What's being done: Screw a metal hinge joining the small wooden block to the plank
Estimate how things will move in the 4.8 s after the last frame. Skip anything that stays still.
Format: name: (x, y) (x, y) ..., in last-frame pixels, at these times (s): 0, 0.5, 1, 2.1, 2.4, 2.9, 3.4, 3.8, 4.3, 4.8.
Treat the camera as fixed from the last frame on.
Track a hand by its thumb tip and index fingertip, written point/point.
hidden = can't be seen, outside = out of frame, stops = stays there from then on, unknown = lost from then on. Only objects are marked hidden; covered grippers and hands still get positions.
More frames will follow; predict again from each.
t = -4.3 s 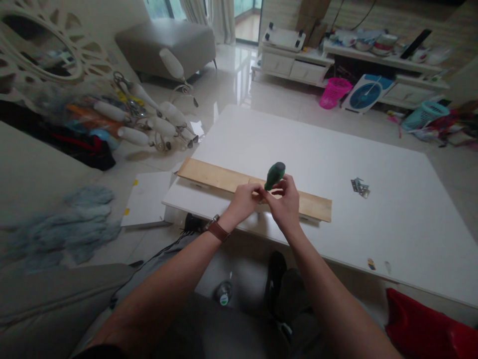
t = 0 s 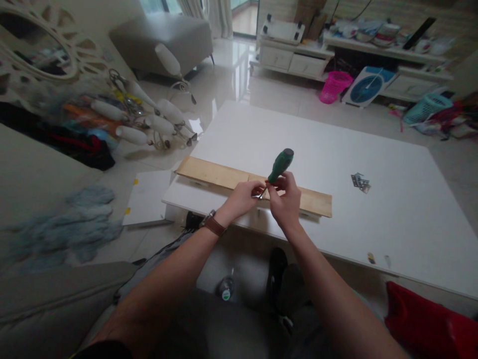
left hand: (256, 196)/(267, 192) (259, 196)/(268, 194) (264, 193)/(270, 192) stops

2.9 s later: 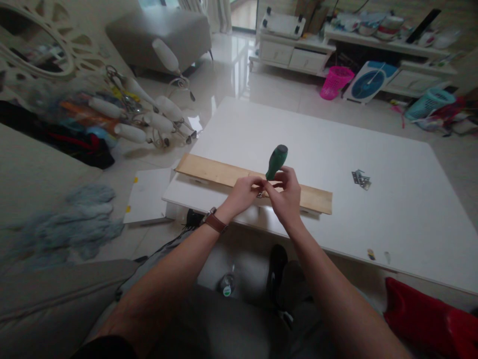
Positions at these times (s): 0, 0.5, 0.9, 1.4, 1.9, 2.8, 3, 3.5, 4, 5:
green-handled screwdriver: (273, 168) (275, 167) (275, 168) (276, 168) (275, 167) (283, 168) (292, 167) (297, 167) stops
left hand: (264, 187)/(268, 189) (263, 187)/(268, 188) (266, 188)/(271, 186) (266, 187)/(271, 189) (266, 188)/(268, 189) (264, 189)/(268, 188) (261, 194)/(265, 195) (263, 192)/(261, 196) stops
right hand: (265, 181)/(273, 169) (267, 180)/(274, 169) (267, 181)/(273, 169) (267, 180)/(272, 171) (268, 180)/(276, 169) (273, 178)/(278, 169) (279, 175)/(286, 166) (284, 173)/(292, 165) stops

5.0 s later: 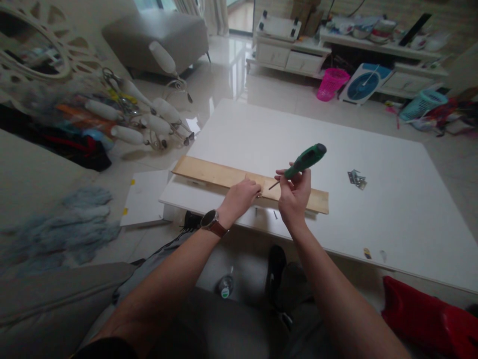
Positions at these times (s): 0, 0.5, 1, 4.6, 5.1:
dark metal screw: hidden (259, 191) hidden hidden (268, 268)
left hand: (259, 194)/(258, 197) (262, 193)/(258, 195) (265, 217)/(263, 222) unknown

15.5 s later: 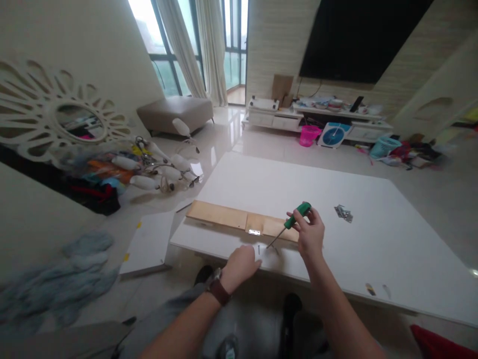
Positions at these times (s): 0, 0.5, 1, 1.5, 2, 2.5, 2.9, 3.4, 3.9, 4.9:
green-handled screwdriver: (292, 220) (284, 219) (283, 221) (278, 217) (279, 219) (278, 217) (281, 216) (280, 216) (277, 214) (269, 218)
left hand: (258, 260)/(253, 261) (249, 230)/(245, 232) (251, 230)/(249, 232) (251, 230)/(249, 231) (252, 229)/(250, 231) (252, 228)/(250, 231) (253, 229)/(250, 231) (251, 231)/(249, 231) (251, 230)/(250, 232) (256, 236)/(257, 237)
right hand: (292, 207)/(300, 204) (286, 209)/(297, 203) (284, 213)/(296, 206) (278, 209)/(291, 202) (279, 210)/(293, 203) (279, 208)/(292, 201) (281, 208)/(294, 200) (279, 208)/(293, 200) (277, 209)/(292, 199) (266, 216)/(280, 201)

